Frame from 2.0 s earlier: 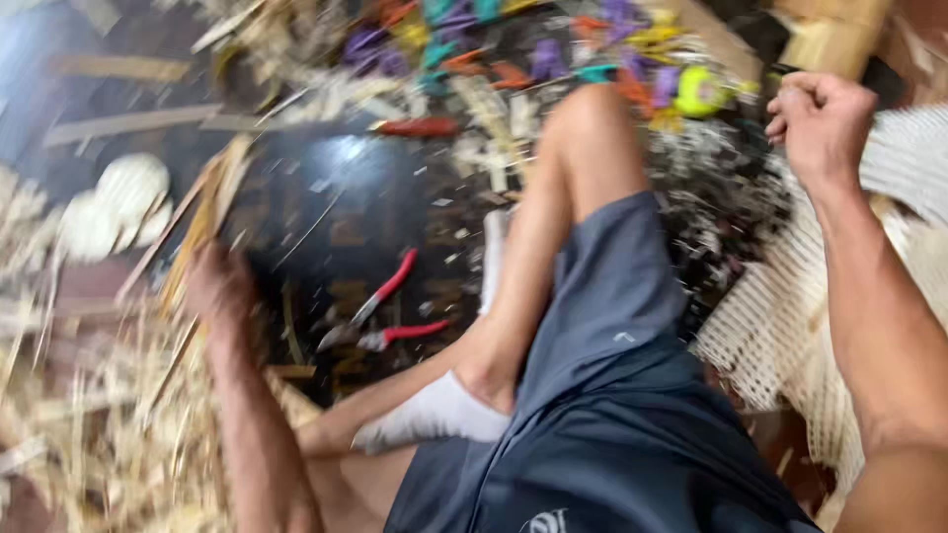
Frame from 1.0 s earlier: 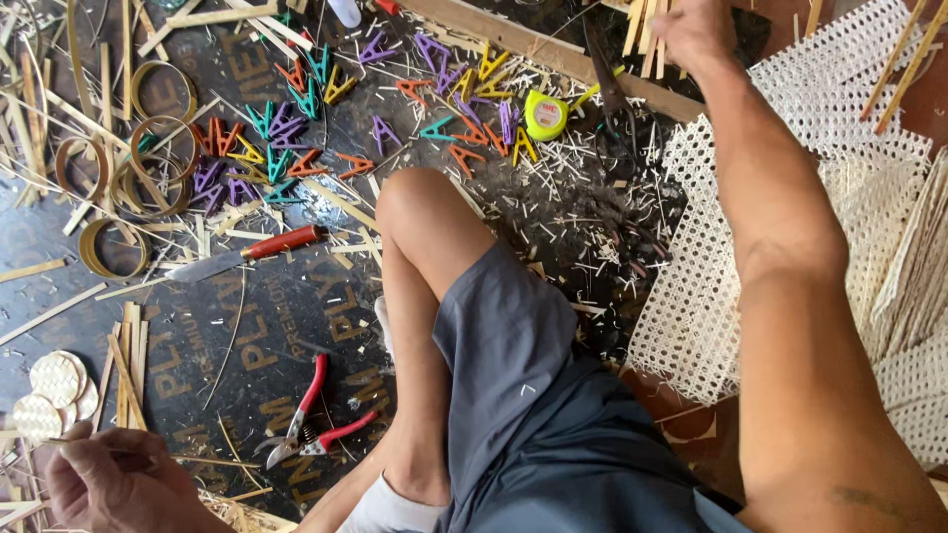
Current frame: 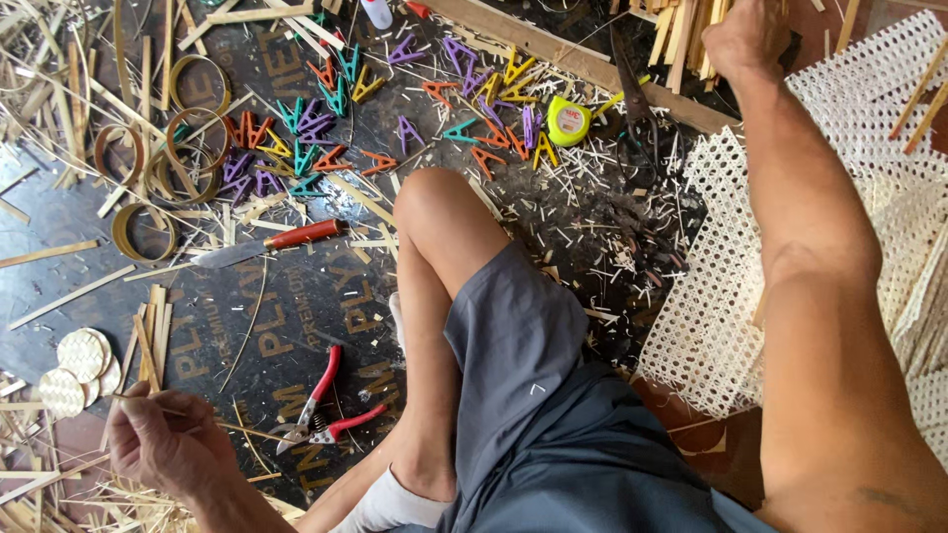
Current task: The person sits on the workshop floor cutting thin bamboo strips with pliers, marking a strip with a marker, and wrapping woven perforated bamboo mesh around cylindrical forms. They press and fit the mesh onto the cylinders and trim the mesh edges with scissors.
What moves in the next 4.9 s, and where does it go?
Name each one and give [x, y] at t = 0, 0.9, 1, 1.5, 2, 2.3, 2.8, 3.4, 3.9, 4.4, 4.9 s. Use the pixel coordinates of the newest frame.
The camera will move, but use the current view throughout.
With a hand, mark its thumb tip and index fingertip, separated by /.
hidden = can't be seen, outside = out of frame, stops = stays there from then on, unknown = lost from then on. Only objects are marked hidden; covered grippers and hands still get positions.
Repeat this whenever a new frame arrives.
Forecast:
short thin bamboo measuring stick: [156, 406] [143, 410] [165, 419] [289, 410] [136, 467] [187, 479] [172, 455] hidden hidden hidden hidden
pair of long bamboo strips: hidden [737, 19] [713, 56] [476, 268] [125, 355] [91, 429] [69, 452] [34, 398] [113, 296] [91, 332] [75, 351]
left hand: [130, 403]/[154, 397] [128, 411]/[153, 398] [123, 413]/[151, 400] [248, 328]/[281, 337] [117, 435]/[134, 420] [83, 469]/[130, 447] [44, 470]/[87, 417] [71, 416]/[117, 395] [156, 341]/[187, 340] [175, 348]/[203, 347] [132, 383]/[109, 376]
right hand: [728, 17]/outside [738, 48]/[714, 63] [706, 104]/[694, 107] [440, 442]/[422, 448] [345, 403]/[352, 411] [336, 444]/[331, 427] [251, 420]/[227, 413] [206, 395]/[194, 376] [202, 317]/[213, 329] [172, 363]/[196, 367] [204, 407]/[214, 393]

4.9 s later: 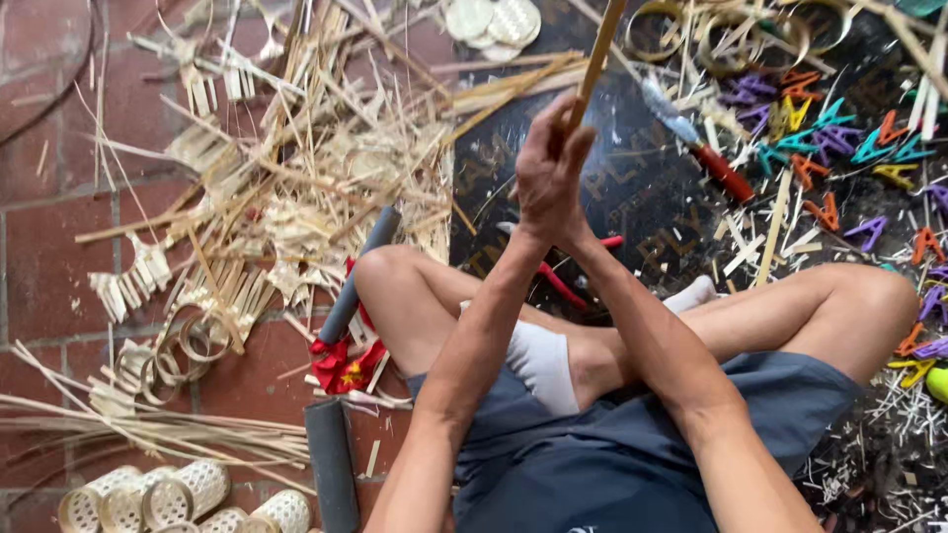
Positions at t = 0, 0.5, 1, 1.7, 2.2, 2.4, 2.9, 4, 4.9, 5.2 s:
red-handled cutting pliers: [548, 266] [539, 256] [612, 223] [598, 215] [572, 260] stops
short thin bamboo measuring stick: hidden [392, 209] [458, 195] [485, 200] hidden hidden hidden hidden hidden hidden
pair of long bamboo strips: [592, 74] [546, 111] [588, 146] [617, 162] [676, 120] [676, 120] [668, 79] [554, 118] [663, 95] [654, 77]
pair of short bamboo strips: hidden hidden hidden hidden [542, 208] [558, 194] [510, 124] [526, 90] stops
left hand: [586, 136]/[573, 109] [527, 135]/[523, 125] [546, 168]/[541, 161] [575, 177]/[571, 173] [560, 194]/[560, 191] [557, 188]/[561, 190] [483, 144]/[483, 138] [546, 110]/[564, 112] [658, 122]/[650, 92] [645, 100]/[642, 69]
right hand: [514, 179]/[513, 176] [541, 297]/[543, 223] [601, 253]/[607, 243] [586, 232]/[597, 233] [577, 198]/[582, 183] [568, 180]/[563, 179] [625, 81]/[631, 75] [542, 216]/[536, 213] [584, 180]/[596, 164] [527, 195]/[542, 180]

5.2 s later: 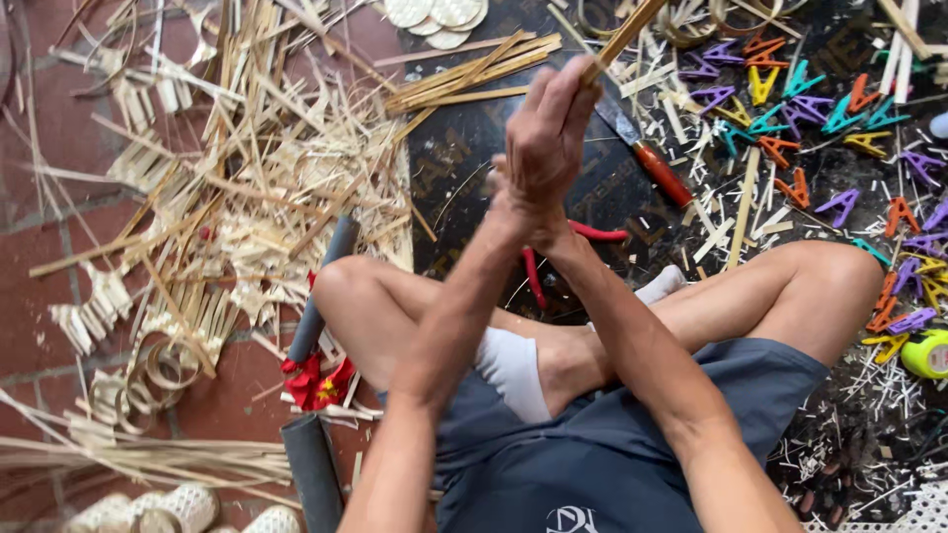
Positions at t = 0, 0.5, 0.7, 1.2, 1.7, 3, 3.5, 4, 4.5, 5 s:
red-handled cutting pliers: [541, 252] [562, 209] [567, 181] [492, 196] [352, 201] [600, 275] stops
short thin bamboo measuring stick: hidden [354, 196] [362, 207] [377, 222] hidden hidden [526, 195] [579, 191] [594, 193] [590, 177]
pair of long bamboo strips: [600, 62] [458, 121] [460, 135] [465, 163] [300, 196] [462, 159] [497, 87] stops
pair of long bamboo strips: hidden hidden hidden hidden hidden hidden hidden hidden outside [907, 311]
left hand: [588, 92]/[580, 60] [445, 137]/[435, 137] [447, 149]/[436, 150] [460, 173]/[448, 169] [313, 195]/[309, 197] [348, 114]/[353, 108] [463, 136]/[472, 170] [541, 124]/[544, 166] [571, 131]/[572, 166] [781, 241]/[775, 251]
right hand: [486, 190]/[502, 172] [563, 244]/[578, 201] [558, 225]/[564, 215] [495, 234]/[495, 184] [362, 217]/[364, 202] [511, 110]/[507, 106] [889, 246]/[905, 223] outside outside [687, 393]/[685, 386]

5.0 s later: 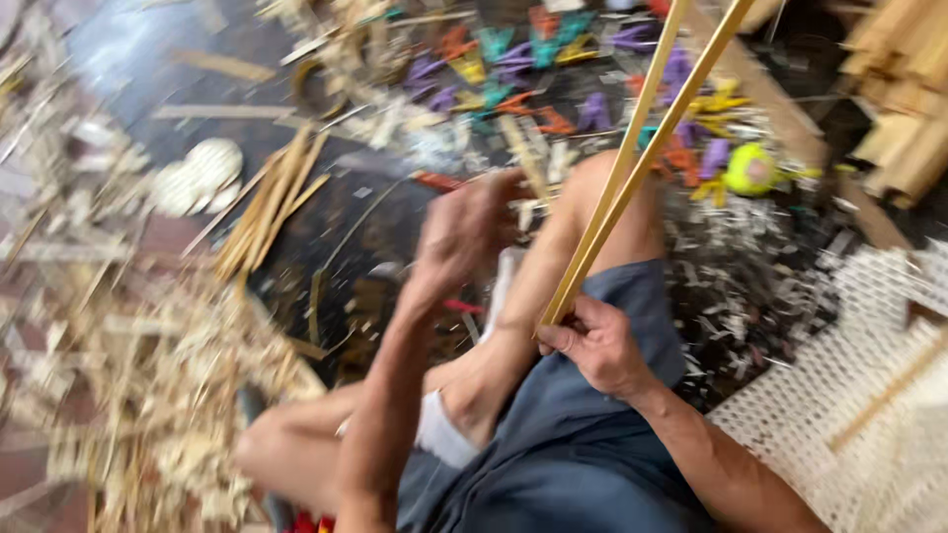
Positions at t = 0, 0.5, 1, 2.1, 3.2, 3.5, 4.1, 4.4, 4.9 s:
red-handled cutting pliers: [456, 308] [456, 308] [456, 308] [456, 308] [420, 258] [409, 252] [397, 251] [403, 264] [416, 293]
short thin bamboo measuring stick: [344, 228] [317, 223] hidden hidden hidden [272, 327] [303, 311] [295, 332] [314, 297]
pair of long bamboo strips: [640, 155] [354, 182] [316, 176] [340, 214] [326, 181] [364, 183] [406, 181] [389, 145] [389, 145]
pair of short bamboo strips: hidden hidden hidden hidden hidden hidden hidden [304, 299] [378, 221]
left hand: [495, 180]/[519, 180] [307, 199]/[333, 177] [288, 204]/[323, 191] [335, 190]/[345, 205] [294, 247]/[283, 248] [319, 257]/[308, 254] [356, 243]/[347, 246] [339, 252]/[330, 245] [380, 231]/[381, 239]
right hand: [546, 334]/[543, 328] [462, 318]/[465, 318] [400, 279]/[390, 237] [361, 255]/[356, 230] [434, 270]/[426, 233] [425, 275]/[420, 264] [398, 267]/[401, 254] [404, 271]/[404, 231] [384, 213]/[386, 217]

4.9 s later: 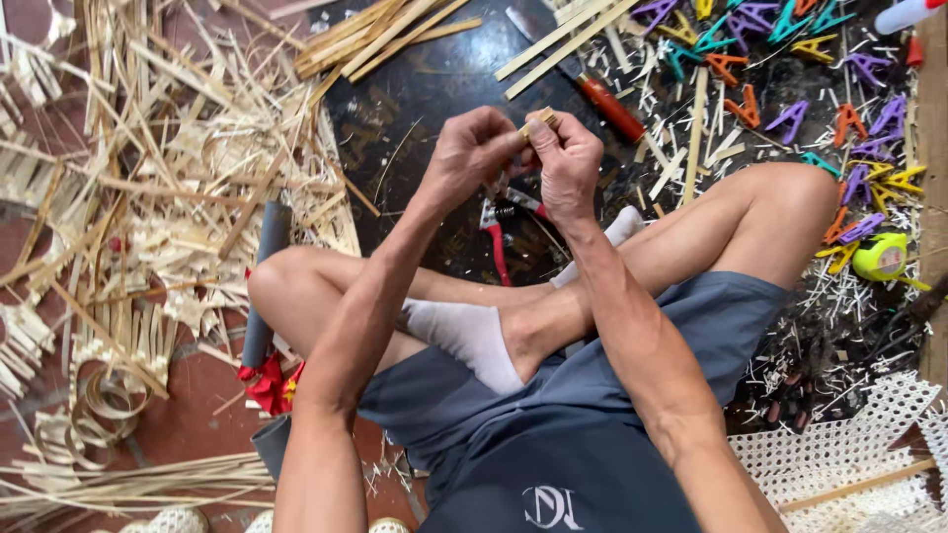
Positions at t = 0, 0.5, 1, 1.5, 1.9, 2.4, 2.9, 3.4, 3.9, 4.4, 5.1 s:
red-handled cutting pliers: [501, 216] [501, 216] [501, 216] [501, 216] [501, 216] [501, 216] [501, 216] [501, 216] [501, 216] [507, 216] [443, 115]
short thin bamboo measuring stick: [400, 164] [433, 139] [429, 143] [471, 108] [514, 92] [511, 37] hidden hidden hidden hidden hidden
pair of long bamboo strips: [560, 41] [597, 15] [598, 26] [620, 4] [598, 38] outside outside [554, 8] outside [461, 57] [330, 96]
pair of short bamboo strips: [533, 126] [682, 93] [732, 65] stops
left hand: [519, 136]/[511, 144] [536, 83]/[513, 63] [517, 106]/[508, 104] [546, 78]/[541, 69] [525, 113]/[523, 108] [545, 16]/outside [559, 24]/outside [576, 67]/[579, 55] [551, 55]/[549, 19] [460, 67]/[455, 60] [322, 122]/[318, 111]
right hand: [534, 119]/[528, 124] [787, 25]/[775, 31] [584, 43]/[565, 53] [585, 71]/[571, 72] [579, 50]/[572, 33] [537, 76]/[542, 41] [538, 108]/[527, 80] [522, 112]/[517, 102] [462, 167]/[462, 155] [483, 260]/[488, 183] [442, 155]/[451, 141]

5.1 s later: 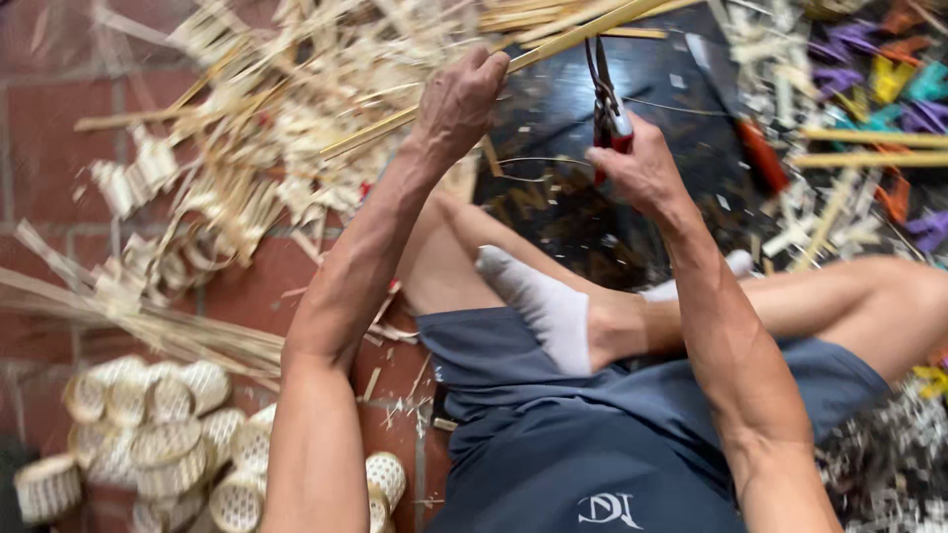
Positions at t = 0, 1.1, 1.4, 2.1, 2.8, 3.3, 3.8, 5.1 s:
red-handled cutting pliers: [609, 118] [417, 109] [567, 185] [584, 213] stops
short thin bamboo measuring stick: hidden hidden hidden [612, 214] [546, 267] [542, 222] [583, 241] [594, 328]
pair of long bamboo strips: [511, 65] [310, 92] [404, 92] [783, 184] [829, 172] stops
blue-capped marker: hidden hidden hidden hidden hidden hidden outside [702, 239]
left hand: [495, 85]/[498, 74] [332, 85]/[330, 82] [405, 32]/[414, 30] [647, 138]/[643, 149] [563, 204]/[577, 216] [542, 218]/[557, 228] [590, 238]/[605, 257] [651, 280]/[669, 310]
right hand: [589, 154]/[602, 145] [419, 134]/[438, 124] [562, 212]/[574, 164] [768, 181]/[750, 195] outside outside outside [749, 220]/[707, 222]

